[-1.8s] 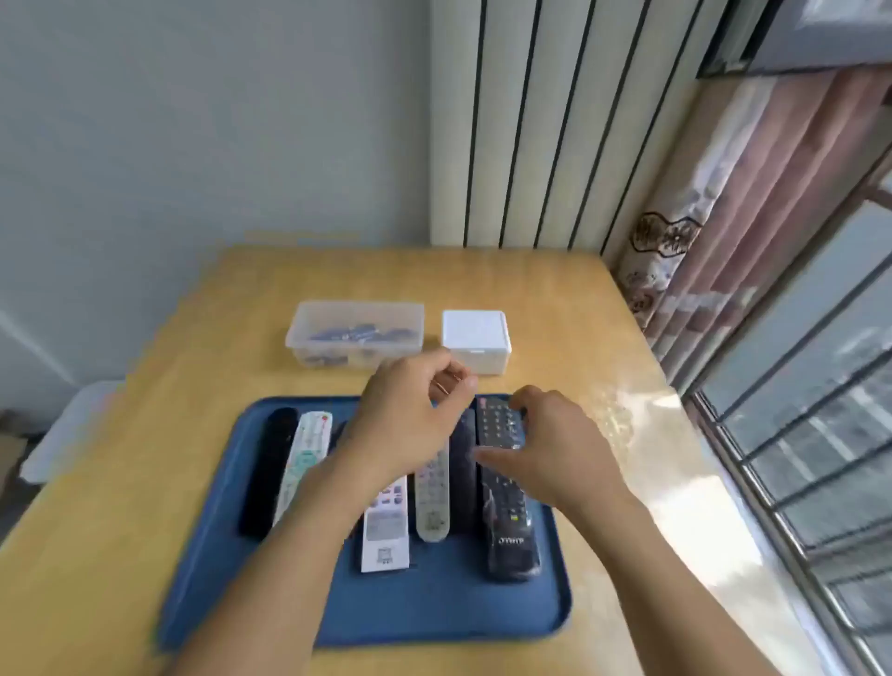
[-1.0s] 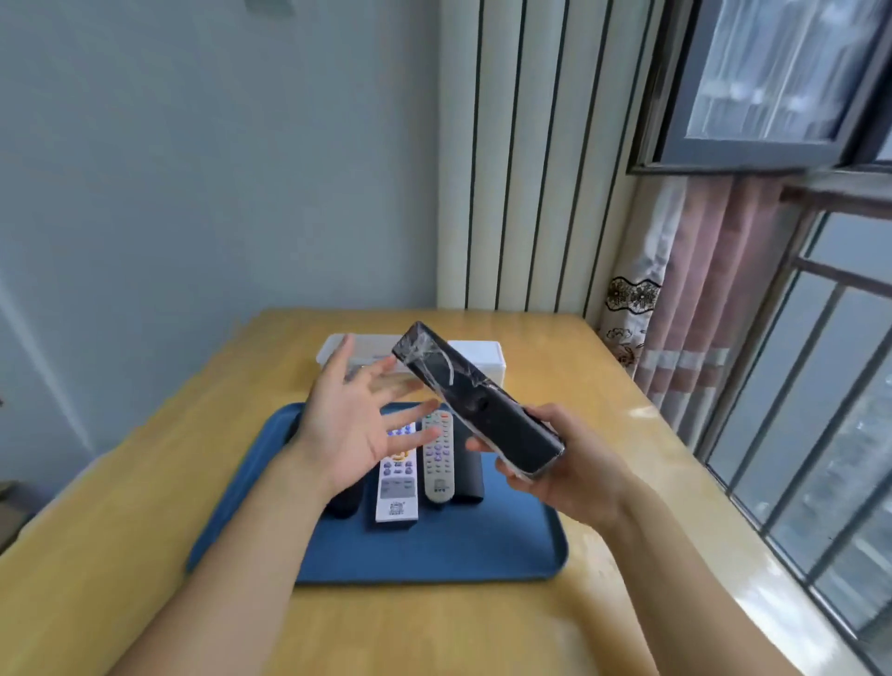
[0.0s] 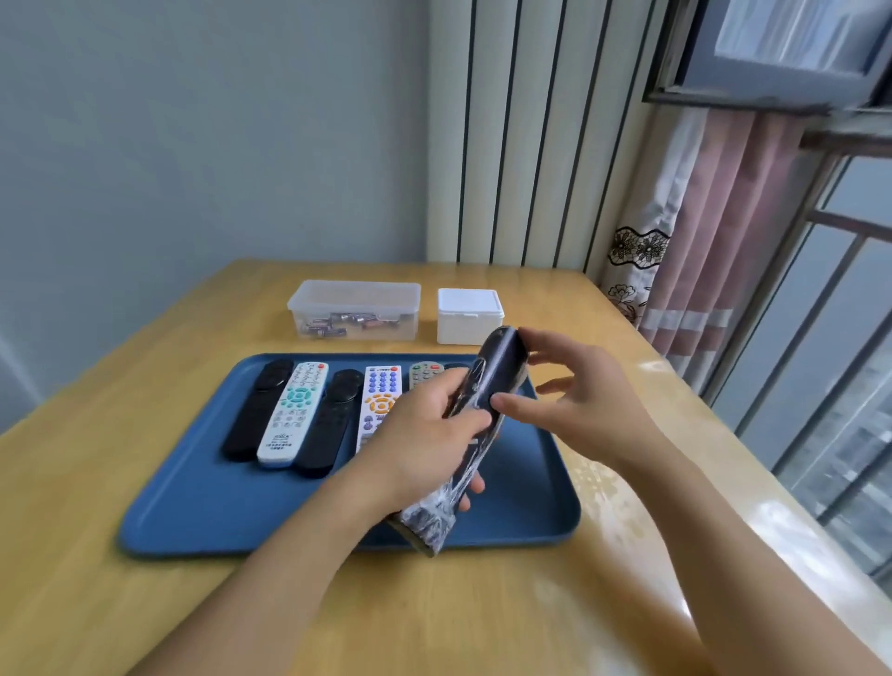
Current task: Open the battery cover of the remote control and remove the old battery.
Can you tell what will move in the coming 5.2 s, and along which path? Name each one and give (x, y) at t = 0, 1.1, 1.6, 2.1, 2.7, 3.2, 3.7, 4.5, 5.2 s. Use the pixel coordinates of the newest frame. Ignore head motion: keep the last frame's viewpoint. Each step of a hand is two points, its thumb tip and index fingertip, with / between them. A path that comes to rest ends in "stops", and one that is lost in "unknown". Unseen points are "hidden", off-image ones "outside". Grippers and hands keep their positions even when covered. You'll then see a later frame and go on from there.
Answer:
black remote in plastic wrap: (467, 443) (462, 458) (455, 429) (465, 449) (469, 470) (466, 482) (460, 464) (456, 454) (454, 460)
black battery cover with clip: (502, 368) (501, 389) (580, 374) (600, 446) stops
black and gold battery: hidden hidden (477, 360) (488, 368) hidden hidden (473, 378) (470, 374) (483, 385)
left hand: (480, 409)/(503, 392) (480, 421)/(494, 418) (467, 382)/(482, 392) (487, 383)/(498, 381) (493, 395)/(496, 384) (486, 405)/(487, 398) (476, 392)/(478, 384) (486, 394)/(480, 382) (461, 379)/(498, 405)
right hand: (493, 400)/(506, 336) (493, 407)/(491, 368) (567, 345)/(581, 349) (522, 344)/(531, 339) (507, 358)/(509, 372) (503, 363)/(507, 382) (484, 364)/(497, 361) (532, 351)/(521, 351) (482, 395)/(499, 388)

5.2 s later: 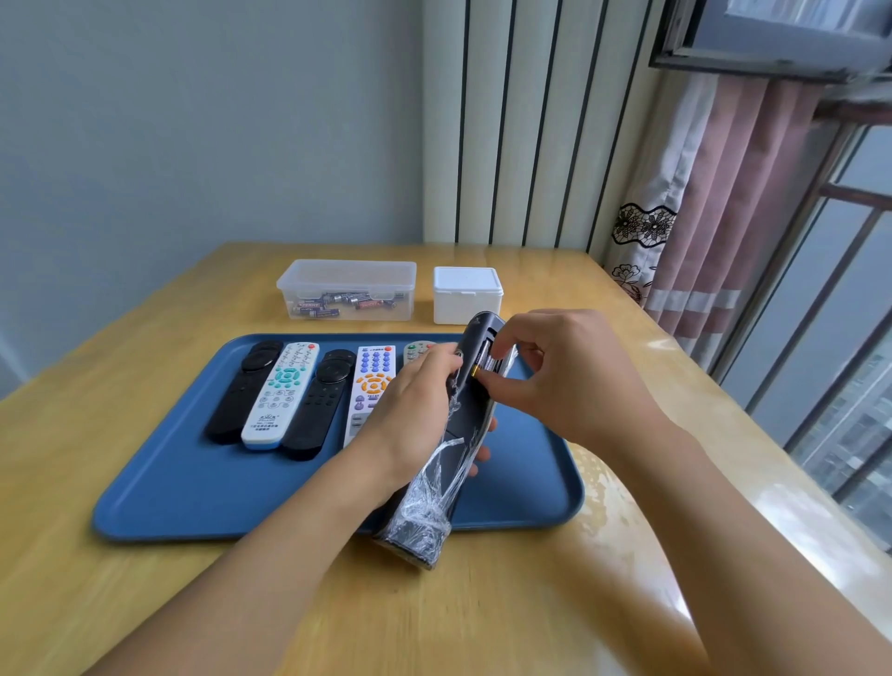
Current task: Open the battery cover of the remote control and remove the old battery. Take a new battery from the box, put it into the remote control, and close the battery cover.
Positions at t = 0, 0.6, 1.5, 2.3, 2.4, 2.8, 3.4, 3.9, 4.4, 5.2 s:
black remote in plastic wrap: (449, 440) (452, 454) (461, 459) (456, 454) (455, 453) (458, 446) (458, 453) (456, 439) (474, 452) (363, 364)
black and gold battery: (479, 360) (486, 367) (496, 376) (483, 375) (481, 375) (474, 374) (473, 376) hidden hidden hidden
left hand: (456, 354)/(496, 382) (451, 368)/(482, 382) (465, 383)/(492, 391) (458, 380)/(490, 384) (458, 379)/(489, 385) (455, 374)/(487, 382) (455, 382)/(476, 395) (461, 367)/(488, 383) (519, 461)/(495, 378) (400, 345)/(382, 312)
right hand: (478, 371)/(497, 363) (485, 371)/(497, 379) (512, 356)/(508, 362) (483, 385)/(483, 375) (483, 387)/(479, 376) (487, 377)/(467, 362) (495, 370)/(473, 370) (470, 346)/(468, 356) (595, 338)/(576, 331) (465, 305)/(488, 283)

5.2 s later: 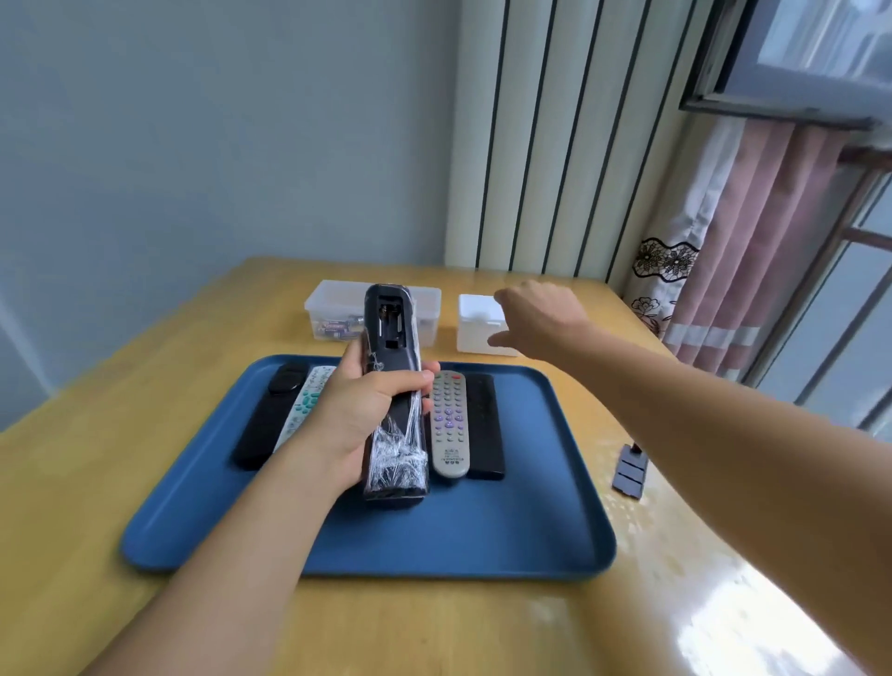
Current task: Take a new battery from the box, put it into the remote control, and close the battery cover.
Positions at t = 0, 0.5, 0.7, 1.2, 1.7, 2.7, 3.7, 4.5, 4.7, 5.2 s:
black remote in plastic wrap: (394, 396) (398, 399) (401, 399) (400, 402) (400, 401) (270, 371) (282, 375) (264, 372) (261, 373) (239, 371)
small white lidded box: (482, 326) (484, 329) (490, 327) (488, 323) (477, 307) stops
clear plastic battery box: (355, 312) (355, 312) (355, 312) (355, 312) (355, 312) (365, 315) (376, 308) (380, 315) (380, 315) (322, 323)
left hand: (433, 379)/(415, 344) (436, 385)/(417, 342) (441, 387)/(421, 340) (440, 387)/(421, 344) (437, 385)/(418, 342) (278, 328)/(270, 327) (286, 329)/(274, 325) (264, 324)/(248, 320) (258, 325)/(244, 320) (231, 323)/(218, 321)
right hand: (491, 336)/(515, 315) (493, 320)/(513, 315) (491, 313)/(509, 309) (490, 278)/(498, 268) (486, 319)/(511, 318) (390, 329)/(392, 301) (402, 239)/(430, 268) (346, 308)/(341, 312) (341, 328)/(338, 323) (280, 334)/(273, 332)

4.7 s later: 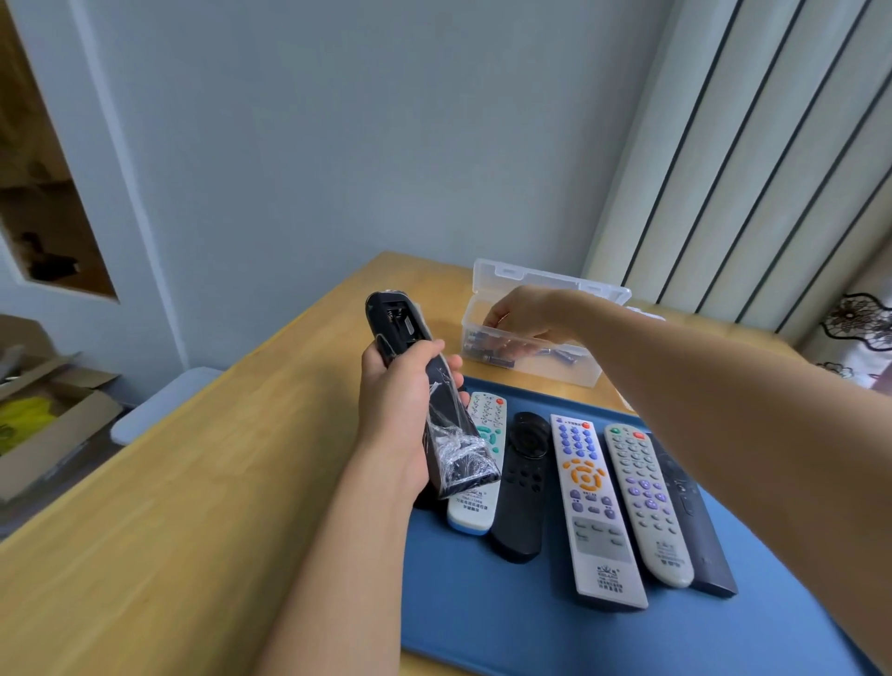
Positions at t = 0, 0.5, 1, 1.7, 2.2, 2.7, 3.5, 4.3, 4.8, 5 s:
black remote in plastic wrap: (435, 396) (412, 389) (405, 391) (732, 514) (752, 544) (773, 572) (779, 581) (815, 604) (743, 533) (749, 535)
clear plastic battery box: (535, 339) (484, 343) (463, 340) stops
pink and black battery: hidden hidden hidden (793, 476) (775, 450) (820, 459) hidden (836, 473) (743, 424) (753, 426)
pink and black battery: hidden hidden hidden hidden (820, 531) (857, 560) (865, 579) outside (814, 499) (813, 498)
left hand: (442, 342)/(424, 332) (414, 335)/(397, 329) (408, 341)/(393, 334) (831, 506)/(756, 442) (829, 561)/(777, 468) (861, 595)/(828, 487) (866, 601)/(845, 493) outside (829, 537)/(771, 447) (842, 539)/(784, 448)
right hand: (492, 348)/(486, 341) (432, 345)/(423, 341) (414, 325)/(410, 320) (801, 488)/(780, 492) (801, 464)/(766, 457) (847, 453)/(853, 454) (798, 499)/(808, 483) (826, 505)/(814, 438) (808, 503)/(813, 481) (822, 476)/(823, 464)

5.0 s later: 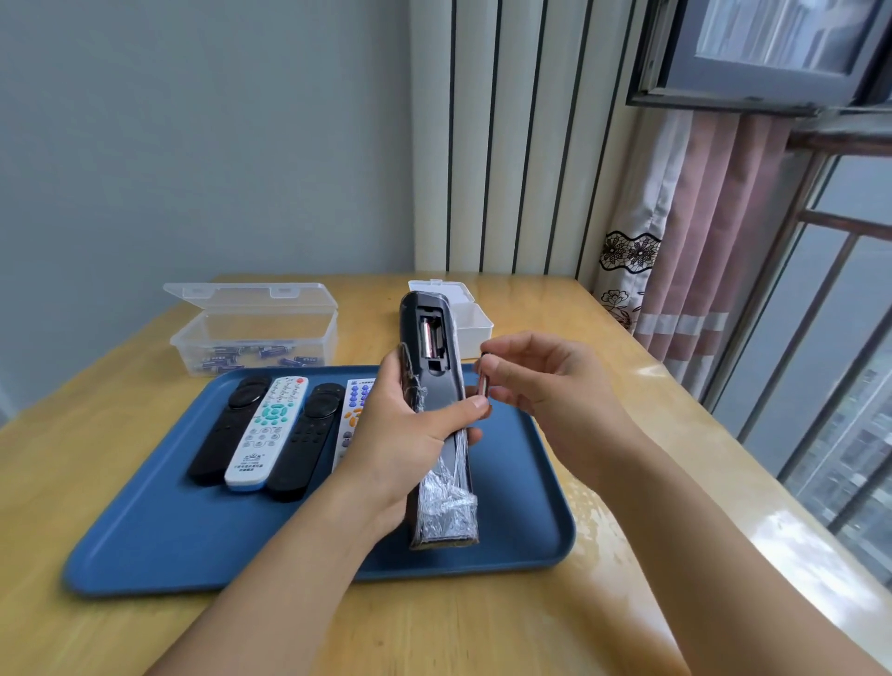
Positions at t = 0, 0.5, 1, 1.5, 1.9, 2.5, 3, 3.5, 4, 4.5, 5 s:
black remote in plastic wrap: (438, 420) (461, 440) (465, 465) (456, 458) (445, 444) (466, 474) (466, 469) (467, 454) (467, 464) (470, 466) (483, 472)
black battery cover with clip: (585, 472) (585, 472) (585, 472) (588, 465) (591, 460) (593, 455) (499, 368) (467, 361) (472, 383) (481, 379) (499, 379)
pink and black battery: (426, 340) (476, 355) (480, 371) (462, 360) (447, 352) (473, 378) (464, 379) hidden hidden hidden hidden
pink and black battery: (482, 382) (494, 357) (497, 358) (475, 356) (457, 355) (483, 378) (474, 379) hidden hidden hidden hidden
left hand: (489, 402)/(456, 351) (501, 402)/(494, 364) (490, 386)/(498, 382) (471, 375)/(482, 370) (463, 359)/(464, 369) (483, 391)/(488, 398) (449, 370)/(481, 406) (460, 354)/(479, 381) (463, 371)/(475, 397) (473, 378)/(485, 399) (494, 391)/(511, 390)
right hand: (485, 364)/(484, 356) (504, 350)/(498, 336) (499, 341)/(508, 327) (476, 355)/(478, 338) (479, 342)/(458, 340) (591, 473)/(597, 430) (502, 369)/(504, 361) (495, 377)/(492, 382) (477, 414)/(469, 380) (475, 407)/(478, 352) (501, 357)/(499, 345)

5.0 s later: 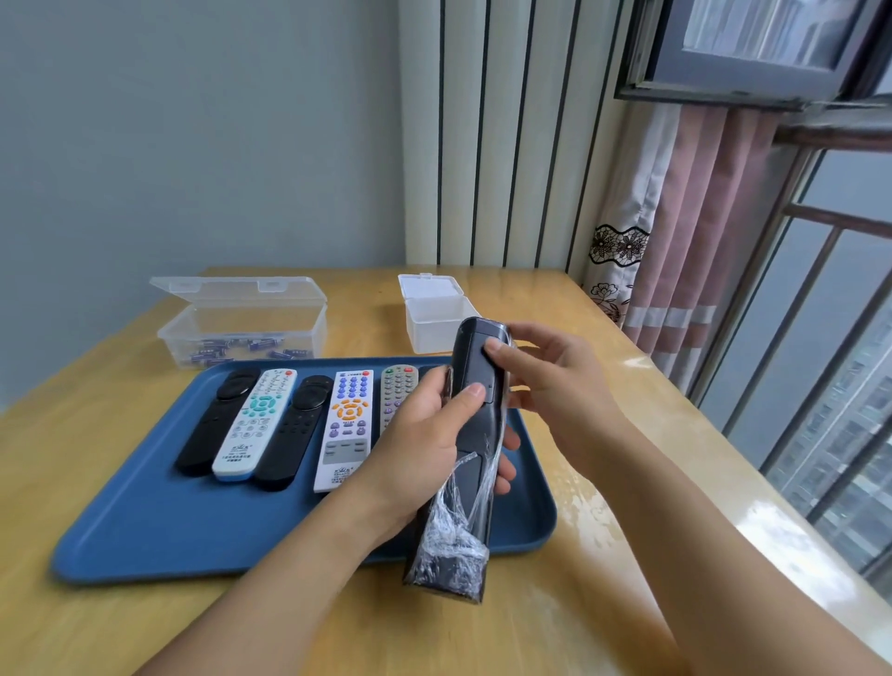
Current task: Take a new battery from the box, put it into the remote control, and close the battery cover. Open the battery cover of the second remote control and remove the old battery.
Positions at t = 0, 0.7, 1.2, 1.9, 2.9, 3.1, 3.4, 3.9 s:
black remote in plastic wrap: (466, 460) (480, 362) (474, 430) (499, 454) stops
slim black remote: hidden (433, 413) (433, 413) (431, 419) (465, 333) (440, 371) (449, 408) (446, 394)
smooth black battery cover: hidden hidden hidden hidden hidden (491, 353) (479, 360) (476, 337)
left hand: (478, 381)/(495, 380) (414, 377)/(421, 366) (448, 455)/(432, 402) (427, 470)/(423, 391) (376, 374)/(392, 344) (382, 322)/(442, 372) (455, 392)/(470, 407) (449, 373)/(464, 392)
right hand: (485, 348)/(484, 337) (482, 376)/(489, 359) (506, 490)/(484, 466) (415, 471)/(417, 403) (495, 341)/(498, 330) (485, 360)/(481, 348) (456, 378)/(467, 352) (454, 351)/(468, 316)

